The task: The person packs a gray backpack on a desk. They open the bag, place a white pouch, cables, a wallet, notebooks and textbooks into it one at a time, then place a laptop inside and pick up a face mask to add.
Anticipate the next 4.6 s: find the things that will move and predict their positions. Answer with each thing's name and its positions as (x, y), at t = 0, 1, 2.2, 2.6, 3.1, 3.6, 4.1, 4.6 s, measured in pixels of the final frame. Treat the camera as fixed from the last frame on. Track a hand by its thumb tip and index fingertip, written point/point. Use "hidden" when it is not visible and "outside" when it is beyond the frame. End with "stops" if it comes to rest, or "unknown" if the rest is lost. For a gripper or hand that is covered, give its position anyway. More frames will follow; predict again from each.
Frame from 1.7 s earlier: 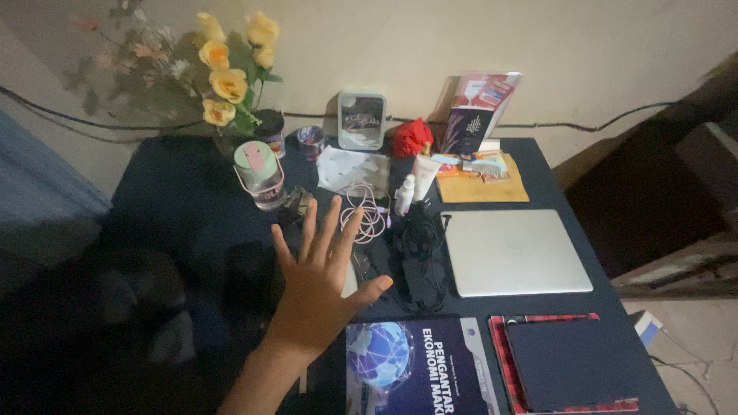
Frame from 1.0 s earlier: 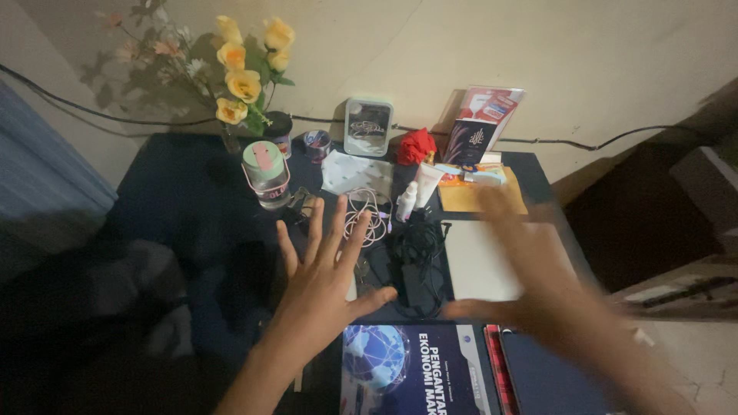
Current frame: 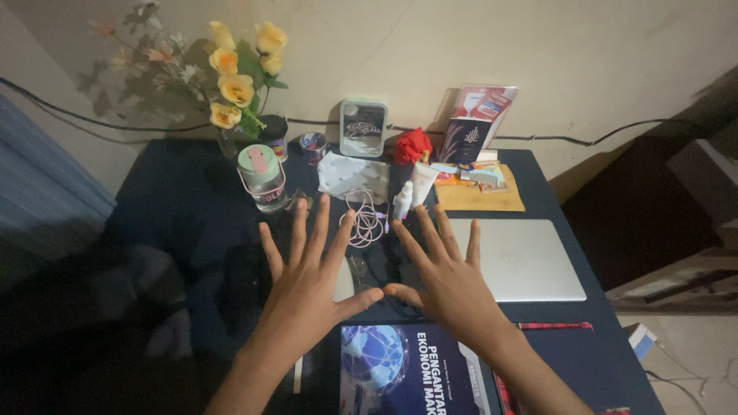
gray backpack: (98, 326) (98, 326) (98, 326) (98, 326) (73, 326) (99, 304) (90, 310) (123, 305)
left hand: (382, 297)/(348, 213) (361, 291)/(349, 299) (286, 298)/(275, 273) (152, 393)/(151, 357) (167, 374)/(160, 347) (193, 304)/(180, 287) (183, 359)/(177, 344) (220, 341)/(219, 331)
right hand: (386, 293)/(398, 224) (407, 285)/(426, 304) (349, 302)/(357, 265) (297, 282)/(306, 259) (295, 278)/(305, 267) (291, 287)/(300, 278) (200, 321)/(227, 285) (270, 276)/(295, 248)

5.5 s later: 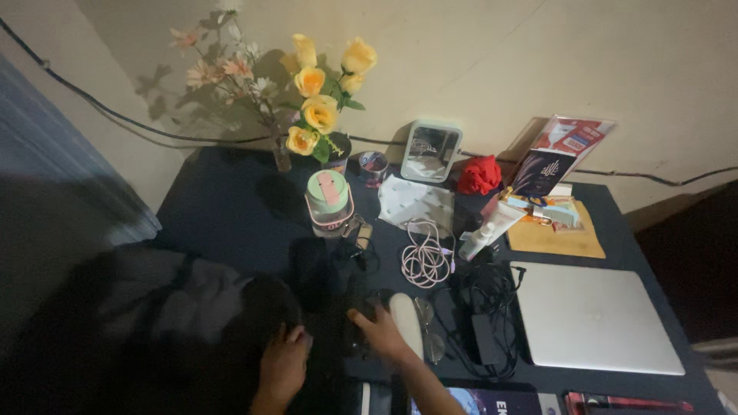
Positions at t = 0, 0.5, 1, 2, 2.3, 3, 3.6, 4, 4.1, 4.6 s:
gray backpack: (167, 337) (144, 386) stops
bunch of pens with green cap: hidden hidden hidden outside outside outside (345, 409) (352, 393) (358, 388) (347, 391)
black glasses case: (357, 314) (365, 313) (345, 326) (349, 340) stops
left hand: (310, 346)/(309, 339) (352, 287)/(349, 288) (333, 344)/(319, 320) (307, 385)/(308, 378) outside/(310, 395) outside/(317, 392) (315, 409)/(329, 380) (352, 404)/(349, 366) (356, 398)/(358, 360) (284, 384)/(254, 346)
right hand: (353, 315)/(363, 310) (351, 334)/(373, 286) (352, 334)/(367, 313) (336, 400)/(339, 402) (331, 395)/(341, 395) (374, 376)/(368, 379) (368, 379)/(359, 389) (367, 365)/(341, 372) (367, 356)/(337, 366) (346, 353)/(345, 364)

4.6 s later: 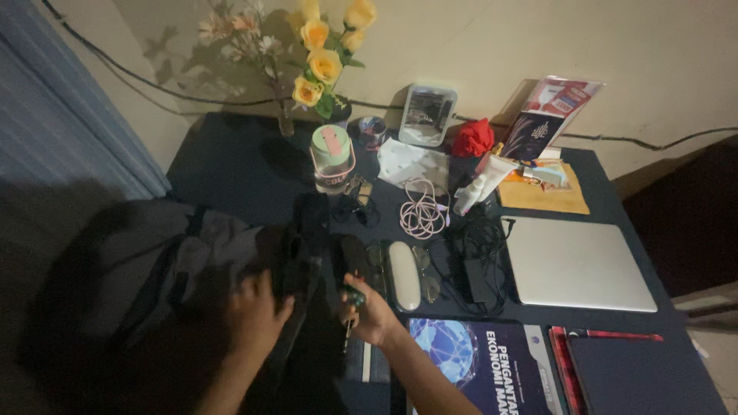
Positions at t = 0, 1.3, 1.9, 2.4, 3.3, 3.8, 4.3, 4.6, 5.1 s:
gray backpack: (167, 309) (212, 319) (211, 308) (223, 317) (224, 329) (229, 324) (197, 333) (202, 334) (219, 327)
bunch of pens with green cap: (352, 307) (357, 298) (374, 304) (364, 294) (319, 286) (296, 289) (200, 305) hidden hidden
left hand: (296, 302)/(268, 271) (226, 315)/(226, 302) (185, 325)/(181, 318) (222, 287)/(213, 280) (182, 292)/(180, 282) (185, 289)/(181, 281) (177, 292)/(186, 284) (177, 302)/(185, 293) (234, 325)/(228, 311)
right hand: (350, 276)/(349, 286) (369, 263)/(346, 280) (377, 275)/(369, 279) (374, 264)/(363, 271) (331, 242)/(322, 270) (304, 242)/(288, 273) (205, 311)/(194, 299) (196, 300)/(189, 303) (268, 302)/(259, 296)

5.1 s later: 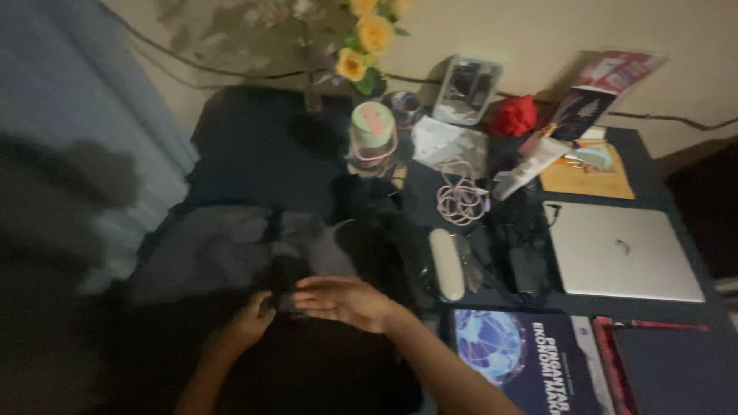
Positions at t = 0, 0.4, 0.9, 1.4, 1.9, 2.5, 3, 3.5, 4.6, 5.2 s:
gray backpack: (259, 311) (288, 296) (306, 297) (277, 307) (307, 311) (288, 321) (284, 318) (294, 302) (270, 272) (277, 277)
dark wallet with white stripe: (424, 348) (424, 348) (431, 339) (488, 241) (449, 241) (342, 292) (259, 286) hidden hidden hidden
keys with tan fob: (398, 175) (398, 175) (398, 175) (398, 175) (398, 175) (398, 175) (398, 175) (398, 175) (396, 171) (464, 164)
left hand: (273, 309)/(264, 293) (369, 291)/(361, 269) (411, 315)/(402, 263) (417, 330)/(409, 291) (340, 316)/(345, 302) (227, 326)/(233, 277) (232, 331)/(238, 275) (265, 328)/(281, 283) (360, 293)/(354, 290) (348, 302)/(346, 290)
right hand: (319, 290)/(306, 283) (496, 262)/(488, 252) (428, 336)/(423, 306) (495, 231)/(477, 232) (459, 225)/(439, 230) (354, 272)/(345, 284) (247, 317)/(244, 290) (372, 261)/(381, 231) (399, 155)/(402, 156) (480, 140)/(472, 136)

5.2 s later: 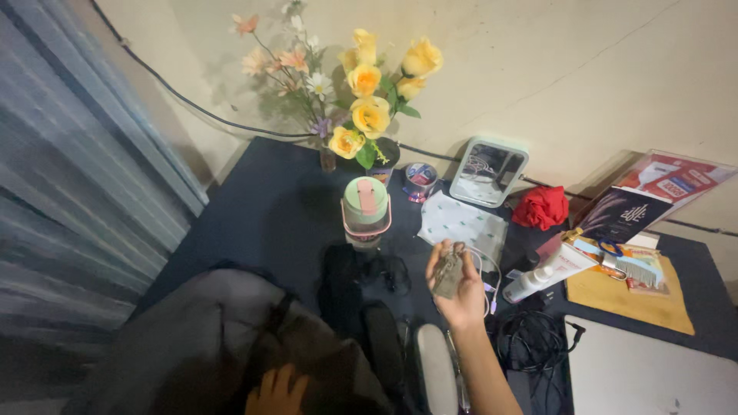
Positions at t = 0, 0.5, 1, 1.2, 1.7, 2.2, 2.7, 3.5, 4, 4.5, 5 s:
gray backpack: (231, 352) (219, 391) (223, 404) (233, 407) outside (204, 408) (228, 388) (240, 382) (208, 379) (203, 383) (177, 400)
keys with tan fob: (449, 272) (422, 328) (406, 354) (372, 369) (204, 379) hidden hidden hidden hidden hidden hidden
black glasses case: (383, 349) (383, 349) (383, 349) (383, 349) (383, 349) (383, 349) (383, 349) (379, 349) (373, 351) (414, 368) (399, 366)
left hand: (300, 398)/(304, 381) outside/(285, 384) outside/(223, 372) (199, 391)/(199, 383) (149, 368)/(163, 358) (158, 383)/(172, 376) (228, 406)/(233, 389) outside/(309, 384) (267, 402)/(235, 365) (326, 387)/(316, 357) (392, 364)/(407, 360)
right hand: (469, 249)/(460, 244) (446, 300)/(425, 286) (416, 321)/(400, 335) (372, 339)/(371, 358) (204, 373)/(193, 374) (199, 377)/(196, 363) (394, 301)/(395, 293) (385, 373)/(405, 346) (363, 381)/(400, 353) (405, 387)/(420, 370) (395, 404)/(423, 360)

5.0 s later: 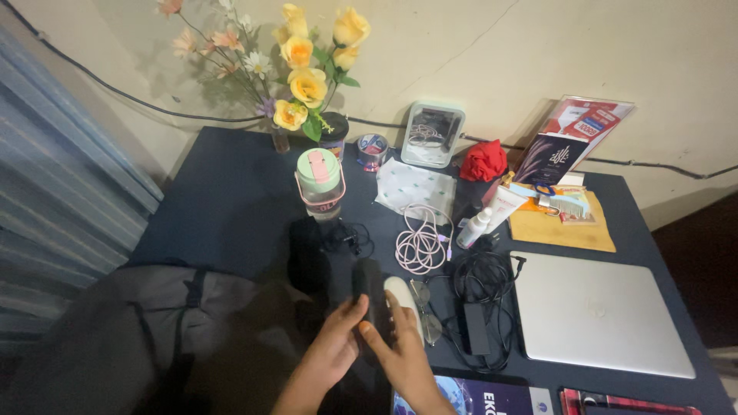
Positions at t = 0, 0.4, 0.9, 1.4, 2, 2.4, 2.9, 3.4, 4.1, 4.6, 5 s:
gray backpack: (179, 348) (179, 348) (179, 348) (179, 348) (179, 348) (179, 348) (179, 348) (179, 348) (179, 348) (155, 366) (166, 376)
black glasses case: (370, 304) (366, 315) (323, 309) (304, 314) (345, 301) (384, 290) (367, 300) (350, 310) (348, 306) (348, 305) (341, 328)
dark-rimmed eyeglasses: (371, 299) (371, 299) (371, 299) (360, 300) (398, 286) (356, 294) (350, 303) hidden hidden hidden hidden
left hand: (360, 298)/(374, 295) (328, 306)/(346, 311) (277, 304)/(305, 296) (255, 310)/(288, 294) (302, 296)/(328, 290) (335, 298)/(362, 297) (326, 299)/(349, 295) (328, 296)/(357, 287) (334, 299)/(337, 281) (322, 352)/(308, 335) (300, 396)/(289, 363)
right hand: (365, 329)/(388, 292) (399, 311)/(382, 309) (403, 299)/(398, 295) (364, 318)/(370, 303) (392, 308)/(402, 278) (359, 318)/(368, 294) (391, 307)/(408, 272) (362, 320)/(359, 294) (346, 333)/(356, 293) (371, 314)/(364, 298) (351, 335)/(346, 316)

